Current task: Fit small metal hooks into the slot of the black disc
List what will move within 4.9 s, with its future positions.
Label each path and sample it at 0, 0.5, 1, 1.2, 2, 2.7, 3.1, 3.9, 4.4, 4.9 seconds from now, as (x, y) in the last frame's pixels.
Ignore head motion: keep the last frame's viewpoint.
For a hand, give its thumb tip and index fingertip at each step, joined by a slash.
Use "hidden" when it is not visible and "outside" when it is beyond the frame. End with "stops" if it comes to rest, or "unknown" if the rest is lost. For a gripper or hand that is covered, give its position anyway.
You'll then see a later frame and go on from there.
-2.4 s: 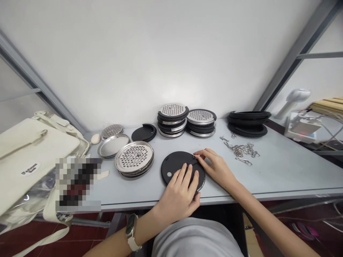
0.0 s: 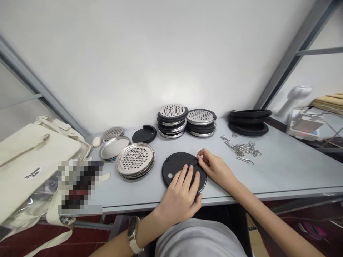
right hand: (199, 158)/(198, 159) (198, 157)/(199, 161) (199, 156)/(202, 163) (198, 156)/(202, 164) (198, 156)/(202, 163) (198, 157)/(203, 165) (198, 157)/(203, 165) (198, 157)/(202, 165) (200, 160)/(203, 167) (200, 162)/(204, 167)

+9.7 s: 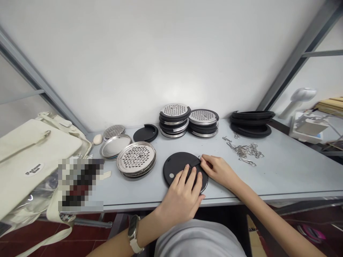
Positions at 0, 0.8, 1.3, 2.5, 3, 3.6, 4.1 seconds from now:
right hand: (201, 160)/(209, 168) (201, 160)/(209, 168) (201, 160)/(206, 168) (201, 160)/(206, 169) (201, 158)/(203, 164) (201, 158)/(196, 156) (199, 159)/(197, 159)

